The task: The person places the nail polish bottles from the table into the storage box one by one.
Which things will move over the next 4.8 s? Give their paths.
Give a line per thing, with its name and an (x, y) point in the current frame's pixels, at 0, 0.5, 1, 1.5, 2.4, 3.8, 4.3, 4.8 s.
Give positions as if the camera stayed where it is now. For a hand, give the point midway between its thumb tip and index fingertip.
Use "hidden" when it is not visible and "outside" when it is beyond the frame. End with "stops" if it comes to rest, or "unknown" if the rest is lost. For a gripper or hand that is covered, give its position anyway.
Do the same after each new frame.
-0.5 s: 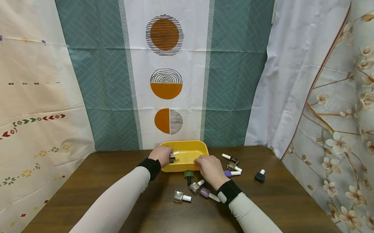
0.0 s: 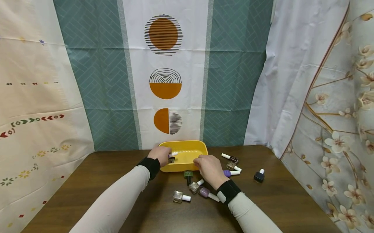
left hand: (168, 158) (167, 159) (167, 158) (167, 158) (168, 155) (168, 157) (164, 159) (159, 161)

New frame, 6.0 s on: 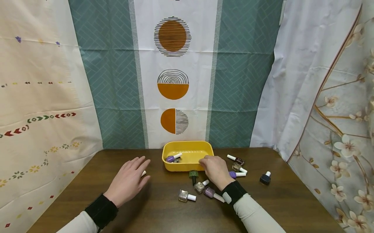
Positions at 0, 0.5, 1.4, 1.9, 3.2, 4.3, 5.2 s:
blue nail polish bottle with white cap: (143, 173) (143, 173) (143, 173) (143, 173) (138, 177) (139, 176) (157, 164)
left hand: (147, 170) (140, 170) (134, 173) (136, 177) (135, 182) (136, 180) (153, 168)

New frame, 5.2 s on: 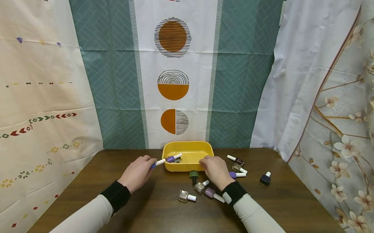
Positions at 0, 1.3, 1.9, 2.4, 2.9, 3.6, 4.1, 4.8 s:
blue nail polish bottle with white cap: (157, 164) (175, 154) (176, 154) (178, 155) (178, 156) (178, 160) stops
left hand: (153, 168) (172, 159) stops

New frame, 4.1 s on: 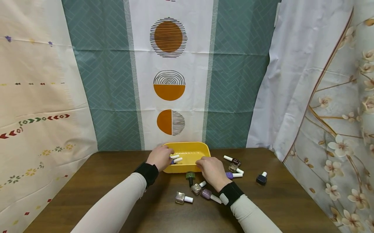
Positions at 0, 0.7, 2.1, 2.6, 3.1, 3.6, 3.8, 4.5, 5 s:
left hand: (171, 158) (170, 158) (168, 165) (169, 169) (168, 168) stops
right hand: (195, 166) (195, 166) (195, 166) (195, 166) (195, 166) (194, 165) (194, 166) (195, 168) (194, 184)

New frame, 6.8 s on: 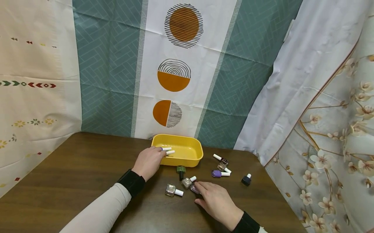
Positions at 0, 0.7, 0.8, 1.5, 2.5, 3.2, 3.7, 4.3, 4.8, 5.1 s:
mauve nail polish bottle with white cap: (195, 189) (194, 189) (194, 189) (194, 187) (195, 173) (188, 151) (181, 149) (181, 150) stops
right hand: (194, 192) (196, 194) (196, 194) (195, 192) (195, 177) (188, 155) (181, 152) stops

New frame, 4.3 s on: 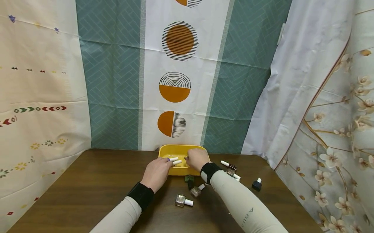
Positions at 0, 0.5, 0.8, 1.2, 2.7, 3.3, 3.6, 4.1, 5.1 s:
right hand: (187, 161) (187, 162) (187, 163) (186, 165) (186, 162) (185, 159) (185, 158) (185, 167) (182, 197)

